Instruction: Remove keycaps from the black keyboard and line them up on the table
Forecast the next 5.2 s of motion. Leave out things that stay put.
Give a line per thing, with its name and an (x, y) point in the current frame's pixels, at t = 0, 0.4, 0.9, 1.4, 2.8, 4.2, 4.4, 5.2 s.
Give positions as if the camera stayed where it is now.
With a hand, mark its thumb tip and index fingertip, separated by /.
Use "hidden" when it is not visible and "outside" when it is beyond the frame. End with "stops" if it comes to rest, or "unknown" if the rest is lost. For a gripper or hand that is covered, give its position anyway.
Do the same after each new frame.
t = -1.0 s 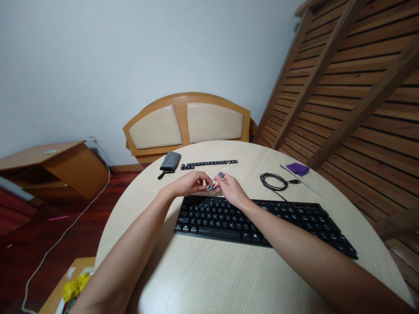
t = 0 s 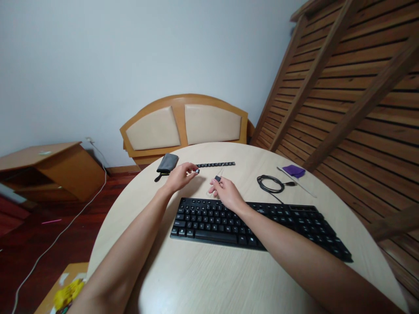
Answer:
black binder clip with wire handles: (217, 179) (217, 179) (216, 180) (216, 180) (215, 181) (199, 187) (198, 187) (201, 191)
left hand: (197, 173)/(198, 170) (194, 171)/(196, 168) (193, 170)/(195, 168) (193, 170)/(195, 167) (182, 173)/(183, 165) (204, 192)/(199, 191) (204, 192)/(200, 189) (206, 195)/(203, 200)
right hand: (212, 180)/(210, 184) (212, 181)/(209, 185) (211, 182)/(209, 186) (211, 182)/(208, 186) (210, 183)/(208, 188) (205, 187)/(206, 196) (208, 202)/(207, 201) (212, 208)/(209, 207)

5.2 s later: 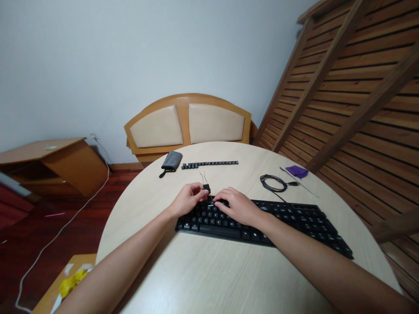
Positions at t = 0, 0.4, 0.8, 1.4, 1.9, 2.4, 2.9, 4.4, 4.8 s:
black keycap: hidden hidden hidden (213, 201) (213, 201) (212, 202) (211, 201) (200, 165) (200, 165)
right hand: (216, 204)/(213, 203) (216, 204)/(214, 203) (215, 204)/(213, 203) (216, 205)/(214, 200) (216, 206)/(213, 193) (215, 206)/(211, 201) (212, 205)/(210, 201) (203, 166)/(200, 164) (201, 166)/(200, 165)

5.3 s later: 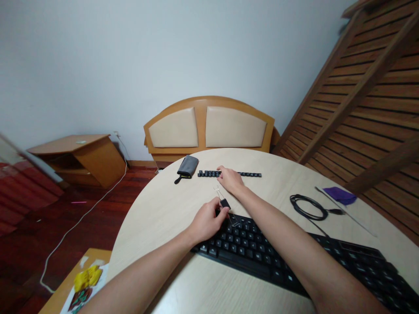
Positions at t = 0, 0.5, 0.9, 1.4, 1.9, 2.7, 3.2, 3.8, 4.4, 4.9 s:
black binder clip with wire handles: (224, 203) (226, 202) (231, 205) (237, 213) (235, 210) (235, 209) (234, 207) (234, 208) (231, 205) (231, 206)
black keycap: hidden hidden hidden hidden hidden (241, 224) (241, 224) (241, 225) (242, 198) (228, 179)
left hand: (229, 208)/(227, 212) (230, 207)/(228, 213) (234, 210)/(233, 218) (239, 219)/(235, 226) (238, 215)/(235, 222) (239, 216)/(234, 220) (237, 213)/(233, 221) (238, 215)/(233, 220) (234, 211)/(231, 218) (234, 212)/(232, 219)
right hand: (220, 177)/(217, 170) (244, 206)/(243, 205) (246, 222)/(242, 220) (247, 225)/(243, 226) (242, 229)/(241, 226) (240, 231)/(241, 224) (243, 230)/(242, 221) (242, 230)/(240, 228) (243, 201)/(239, 197) (228, 181)/(226, 179)

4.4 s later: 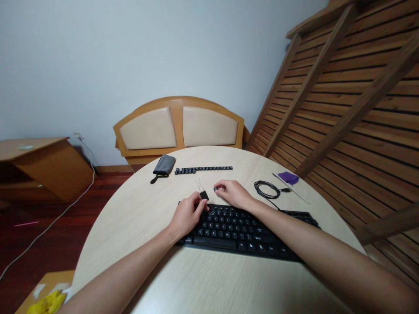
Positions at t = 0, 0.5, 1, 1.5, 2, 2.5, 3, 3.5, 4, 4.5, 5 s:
black binder clip with wire handles: (204, 195) (204, 196) (204, 196) (204, 196) (204, 197) (205, 196) (207, 197) (210, 200) (212, 201) (213, 202) (210, 199)
black keycap: (215, 188) (203, 173) (200, 171) stops
left hand: (207, 199)/(205, 207) (207, 201)/(206, 208) (207, 200)/(206, 207) (207, 200)/(206, 207) (207, 200)/(206, 207) (207, 200)/(206, 207) (210, 201)/(209, 210) (212, 203)/(213, 210) stops
right hand: (216, 191)/(213, 188) (204, 176)/(202, 174) (202, 173)/(200, 171) (200, 171)/(198, 169) (199, 172)/(198, 168) (210, 192)/(208, 184) (222, 219)/(218, 208) (222, 220)/(217, 211) (221, 223)/(217, 213) stops

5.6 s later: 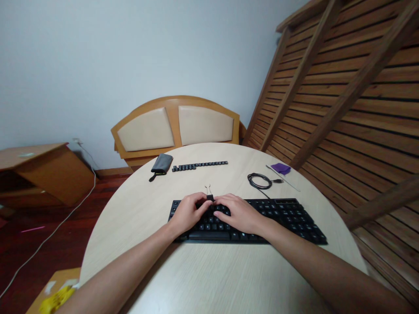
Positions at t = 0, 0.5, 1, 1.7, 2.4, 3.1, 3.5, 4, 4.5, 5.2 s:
black binder clip with wire handles: (210, 198) (211, 198) (208, 196) (207, 193) (207, 192) (206, 191) stops
black keycap: hidden hidden hidden hidden hidden (211, 206) (211, 206) (211, 206) (212, 207) (206, 172)
right hand: (216, 213)/(212, 206) (214, 210)/(212, 207) (217, 206)/(211, 206) (215, 208)/(211, 206) (212, 208)/(212, 207) (212, 210)/(212, 206) (213, 210)/(212, 200) (212, 211)/(209, 206) (213, 210)/(209, 205) (209, 173)/(206, 172)

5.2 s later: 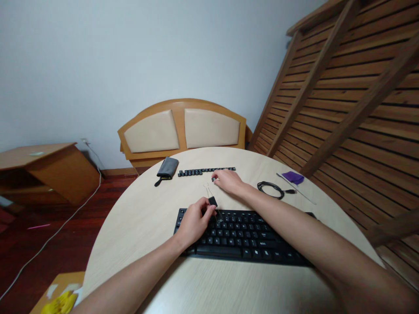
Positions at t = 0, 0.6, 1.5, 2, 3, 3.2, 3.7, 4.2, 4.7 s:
black binder clip with wire handles: (212, 201) (212, 201) (212, 201) (214, 202) (219, 202) (224, 201) (227, 210) (223, 205) (222, 203)
black keycap: (213, 179) (205, 171) stops
left hand: (215, 205)/(214, 212) (214, 206)/(213, 212) (214, 205)/(213, 212) (217, 206)/(216, 212) (222, 207)/(219, 214) (226, 206)/(222, 213) (228, 215)/(224, 220) (225, 210)/(222, 216) (225, 208)/(222, 216)
right hand: (216, 181)/(213, 179) (208, 172)/(206, 171) (206, 173)/(204, 170) (219, 193)/(218, 186) (229, 216)/(224, 214) (230, 212)/(225, 215) (231, 216)/(227, 218) (231, 216)/(226, 219) (228, 221)/(227, 220)

